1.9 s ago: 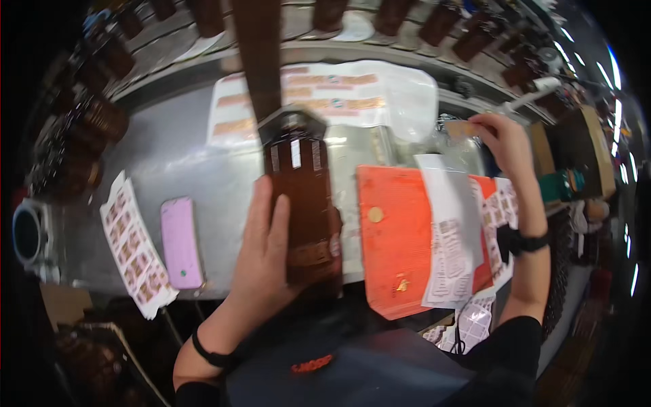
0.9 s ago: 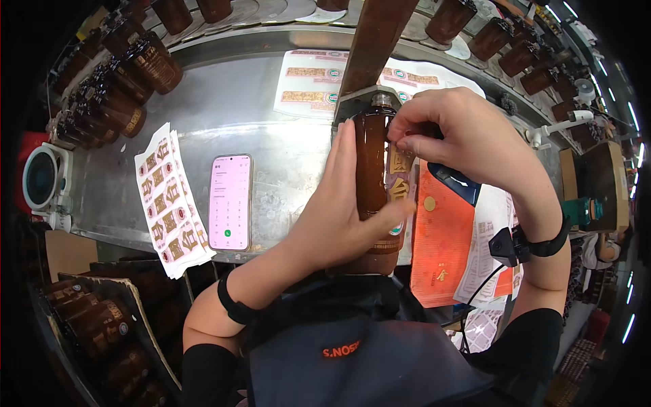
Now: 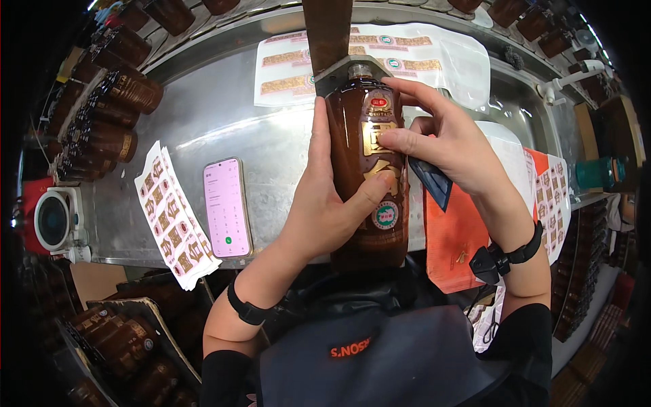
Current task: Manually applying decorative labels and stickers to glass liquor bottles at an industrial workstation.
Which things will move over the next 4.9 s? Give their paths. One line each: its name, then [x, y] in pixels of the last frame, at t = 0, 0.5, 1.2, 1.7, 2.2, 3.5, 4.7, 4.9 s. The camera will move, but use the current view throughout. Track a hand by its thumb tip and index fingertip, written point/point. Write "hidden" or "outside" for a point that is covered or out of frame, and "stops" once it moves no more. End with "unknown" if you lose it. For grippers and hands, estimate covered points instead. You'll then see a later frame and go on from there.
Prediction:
blue squeegee card: [431, 181] [431, 181] [430, 181] [430, 183] [440, 120] [428, 134] [425, 61] [428, 77]
left hand: [386, 178]/[321, 104] [386, 180]/[323, 104] [385, 181]/[323, 105] [384, 180]/[321, 103] [381, 179]/[319, 108] [383, 153]/[325, 100] [379, 154]/[320, 96] [378, 154]/[318, 98]
right hand: [384, 138]/[387, 90] [385, 138]/[385, 92] [383, 138]/[385, 91] [383, 138]/[385, 93] [420, 68]/[401, 63] [398, 85]/[383, 76] [421, 62]/[418, 46] [422, 78]/[421, 63]

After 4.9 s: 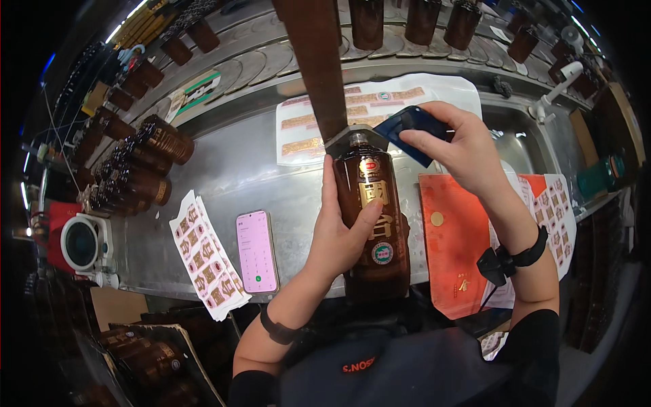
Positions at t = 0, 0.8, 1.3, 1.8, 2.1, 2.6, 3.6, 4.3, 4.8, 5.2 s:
blue squeegee card: [412, 134] [404, 187] [426, 175] [428, 175] [427, 179] [422, 197] [392, 243] [365, 261] [375, 283] [413, 123]
gold character decal: [374, 196] [368, 201] [367, 203] [366, 202] [366, 201] [372, 197] [380, 193] [384, 187] [382, 197] [366, 196]
left hand: [378, 203]/[329, 159] [354, 160]/[347, 145] [357, 157]/[355, 145] [358, 158]/[358, 146] [359, 158]/[357, 144] [360, 205]/[329, 163] [378, 285]/[335, 188] [385, 268]/[344, 200] [384, 270]/[343, 198] [381, 268]/[347, 195]
right hand: [407, 137]/[407, 122] [403, 192]/[404, 173] [424, 175]/[421, 162] [428, 172]/[425, 164] [427, 175]/[424, 166] [420, 198]/[419, 184] [415, 238]/[403, 229] [379, 217]/[364, 204] [392, 239]/[375, 228] [406, 152]/[394, 136]

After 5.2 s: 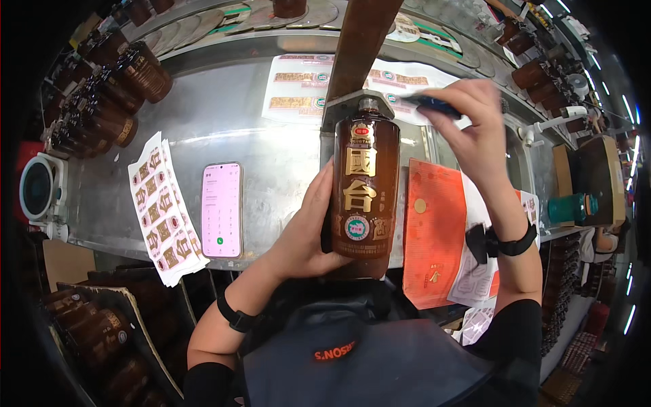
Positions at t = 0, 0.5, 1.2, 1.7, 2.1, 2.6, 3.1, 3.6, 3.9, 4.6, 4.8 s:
brown glass liquor bottle: [365, 181] [364, 183] [356, 179] [349, 177] [346, 178] [361, 178] [366, 182] [367, 181] [363, 181] [371, 180] [365, 183]
blue squeegee card: [433, 106] [363, 171] [511, 223] [500, 233] [493, 191] [502, 163] [480, 210] [513, 233] [510, 214] [524, 172] [455, 177]
gold character decal: [360, 168] [370, 173] [352, 163] [339, 160] [337, 163] [354, 163] hidden hidden hidden hidden hidden
translucent framed text decal: hidden hidden [478, 239] [481, 236] [477, 197] [480, 149] [426, 228] [464, 254] [479, 218] [487, 206] [487, 206]
left hand: [359, 246]/[341, 162] [356, 247]/[337, 166] [353, 242]/[331, 163] [344, 237]/[321, 165] [344, 238]/[318, 166] [355, 248]/[380, 198] [372, 249]/[338, 159] [371, 247]/[337, 156] [364, 247]/[334, 158] [374, 248]/[337, 158] [371, 248]/[331, 159]
right hand: [418, 133]/[411, 113] [394, 168]/[386, 156] [504, 196]/[501, 207] [481, 222]/[494, 211] [475, 182]/[482, 152] [490, 146]/[491, 142] [444, 193]/[448, 187] [482, 214]/[486, 211] [491, 193]/[492, 192] [514, 145]/[516, 150] [457, 184]/[449, 158]

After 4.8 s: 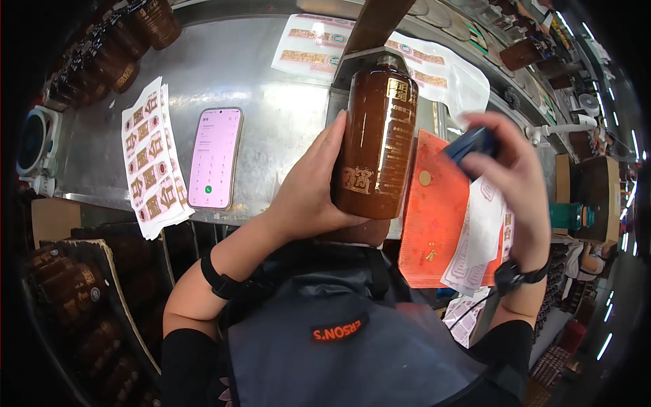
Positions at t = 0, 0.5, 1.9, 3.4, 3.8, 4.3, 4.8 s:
brown glass liquor bottle: hidden hidden hidden hidden [466, 15] [465, 15] [513, 152]
blue squeegee card: [470, 150] hidden hidden [535, 88] [464, 10] [478, 24] [550, 152]
left hand: [374, 212]/[344, 111] [380, 212]/[348, 111] [353, 227]/[346, 111] unknown
right hand: [472, 156]/[466, 130] [413, 193]/[398, 177] [401, 223]/[388, 216] [543, 79]/[542, 49] outside [478, 1]/[487, 7] [503, 61]/[510, 77]

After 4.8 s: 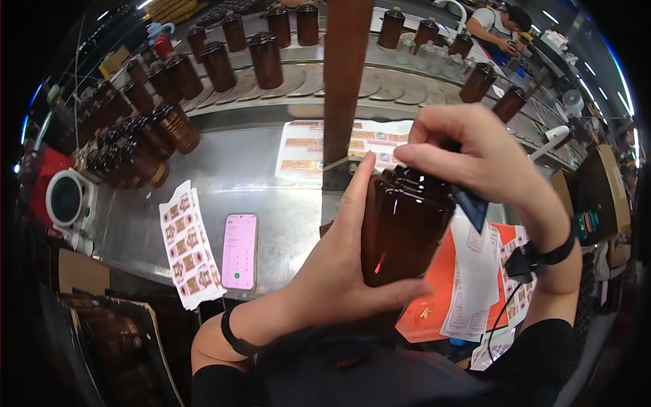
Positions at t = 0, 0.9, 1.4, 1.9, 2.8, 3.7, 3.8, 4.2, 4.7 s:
brown glass liquor bottle: [405, 232] [352, 229] stops
blue squeegee card: [470, 208] [430, 152] [427, 143] [433, 176] [440, 308] [418, 297] [420, 299] [428, 307] [489, 209]
strip decal with green emblem: [381, 136] [381, 136] [382, 134] [380, 162] [368, 278] [358, 265] [358, 265] [362, 267] [470, 192]
left hand: [426, 292]/[376, 157] [345, 223]/[341, 198] [323, 241]/[326, 214] [314, 249]/[317, 223] [332, 285]/[329, 283] [324, 263]/[320, 263] [323, 263]/[319, 264] [324, 265]/[321, 264] [290, 234]/[291, 225]
right hand: [406, 156]/[426, 158] [406, 134]/[411, 126] [402, 141]/[413, 137] [421, 134]/[430, 135] [427, 276]/[433, 276] [405, 263]/[408, 263] [406, 262]/[409, 263] [414, 269]/[418, 271] [479, 201]/[488, 200]

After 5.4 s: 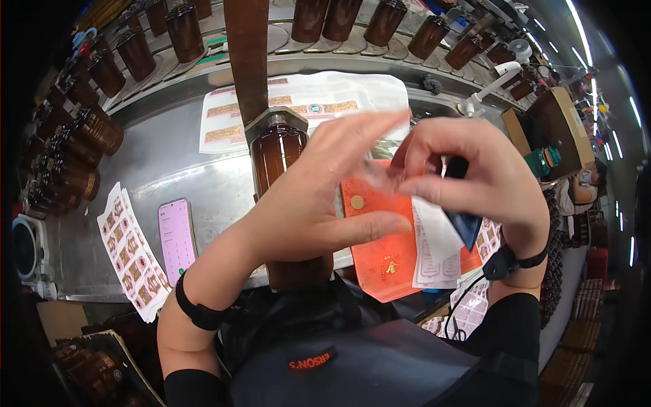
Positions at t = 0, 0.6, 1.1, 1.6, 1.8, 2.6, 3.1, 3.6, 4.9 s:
brown glass liquor bottle: [281, 173] [281, 173] [281, 173] [281, 173] [281, 173] [291, 193] stops
blue squeegee card: [464, 219] [394, 260] [385, 251] [380, 251] [380, 250] [376, 236] [354, 261] [355, 260] [353, 255]
strip decal with green emblem: [378, 177] [306, 243] [310, 231] [306, 231] stops
left hand: [392, 215]/[403, 135] [265, 258]/[258, 253] [271, 237]/[268, 237] [267, 234]/[261, 236] [267, 233]/[261, 237] [253, 214]/[236, 176] [307, 228]/[264, 170] [291, 224]/[256, 172] [287, 223]/[262, 172]
right hand: [413, 190]/[428, 182] [366, 229]/[373, 230] [360, 215]/[366, 219] [354, 214]/[356, 217] [353, 215]/[355, 218] [357, 195]/[350, 185] [316, 234]/[308, 192] [316, 235]/[310, 192] [318, 221]/[311, 192]

